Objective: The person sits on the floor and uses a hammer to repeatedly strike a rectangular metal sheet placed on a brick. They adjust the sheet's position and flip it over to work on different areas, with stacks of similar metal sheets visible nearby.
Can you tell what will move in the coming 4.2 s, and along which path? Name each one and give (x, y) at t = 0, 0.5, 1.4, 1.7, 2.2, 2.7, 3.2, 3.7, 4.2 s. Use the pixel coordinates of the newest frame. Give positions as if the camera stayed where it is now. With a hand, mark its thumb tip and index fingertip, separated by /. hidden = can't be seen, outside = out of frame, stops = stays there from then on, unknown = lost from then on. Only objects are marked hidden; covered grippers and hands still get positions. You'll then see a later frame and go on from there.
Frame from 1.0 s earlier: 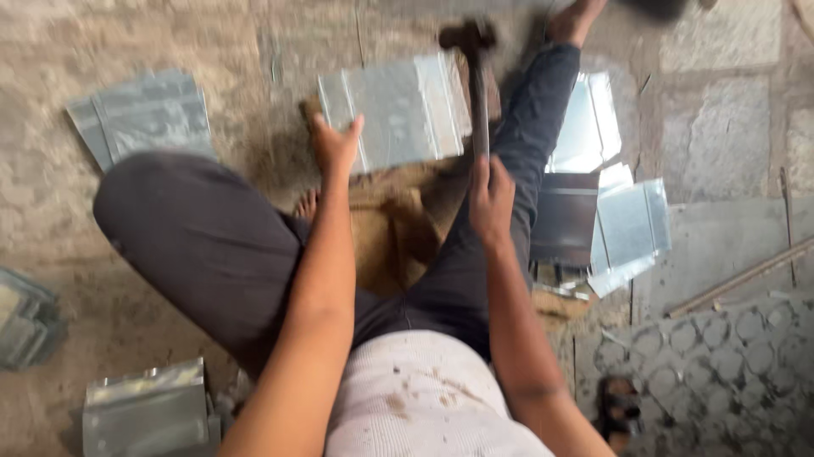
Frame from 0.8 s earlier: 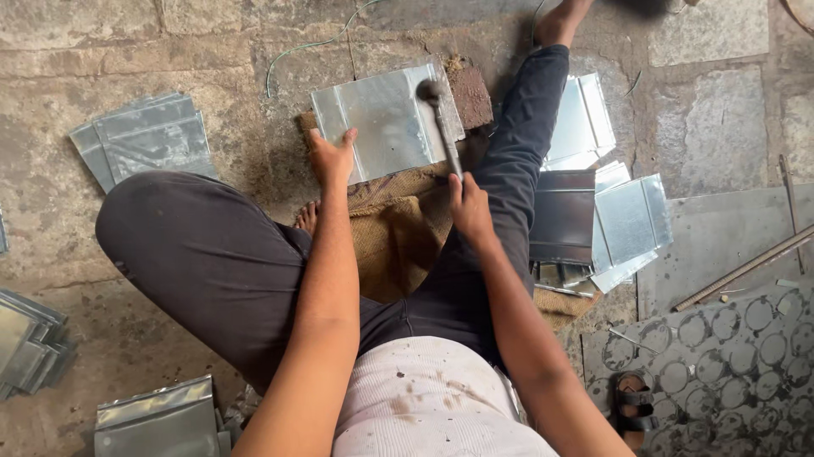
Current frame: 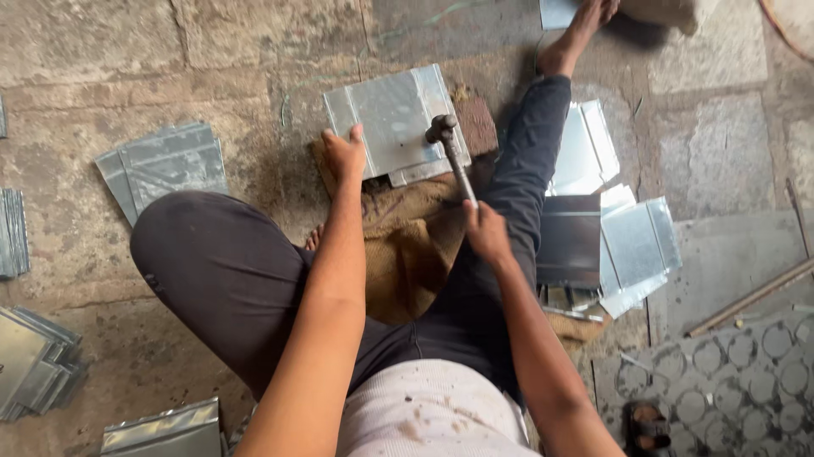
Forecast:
metal-handled hammer: (454, 163) (477, 172) (493, 186) (493, 186) (488, 182) (488, 180) (525, 154) (485, 133) (477, 147)
rectangular creased metal sheet: (392, 121) (390, 116) (401, 135) (407, 139) (414, 149) (390, 148) (398, 143) (401, 138) (395, 120)
left hand: (360, 126)/(336, 133) (357, 124)/(333, 133) (367, 163)/(336, 141) (376, 164)/(343, 151) (406, 162)/(378, 96) (375, 159)/(316, 131) (376, 152)/(339, 147) (378, 138)/(333, 133) (359, 132)/(336, 126)
right hand: (472, 198)/(476, 210) (477, 212)/(476, 226) (474, 223)/(478, 213) (477, 221)/(480, 213) (472, 228)/(488, 207) (472, 226)/(491, 203) (490, 217)/(528, 188) (482, 202)/(499, 167) (481, 222)/(495, 188)

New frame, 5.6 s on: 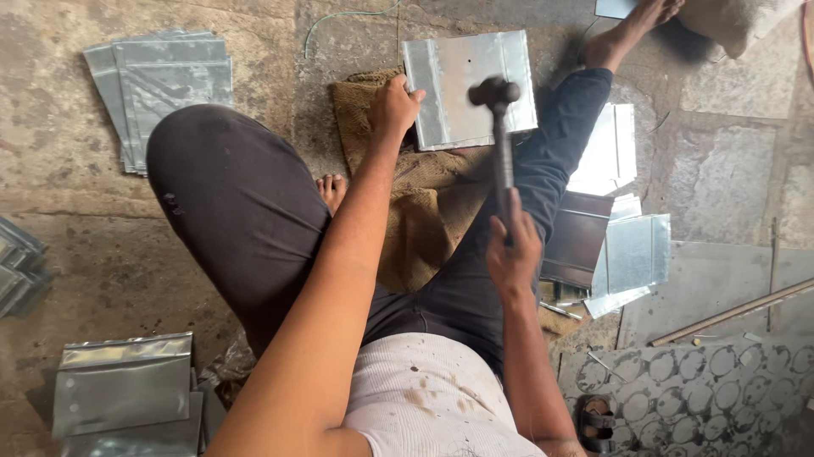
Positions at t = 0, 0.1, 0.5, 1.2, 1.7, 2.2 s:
metal-handled hammer: (501, 150) (550, 146) (486, 162) (487, 147) (470, 124) (468, 108)
left hand: (427, 96)/(411, 94) (425, 97)/(410, 97) (424, 98)/(411, 99) (421, 102)/(409, 101) (421, 109)/(410, 109) (425, 119)/(411, 113)
right hand: (500, 223)/(517, 193) (517, 228)/(541, 202) (488, 225)/(500, 193) (490, 210)/(504, 177) (481, 183)/(497, 153) (481, 171)/(491, 135)

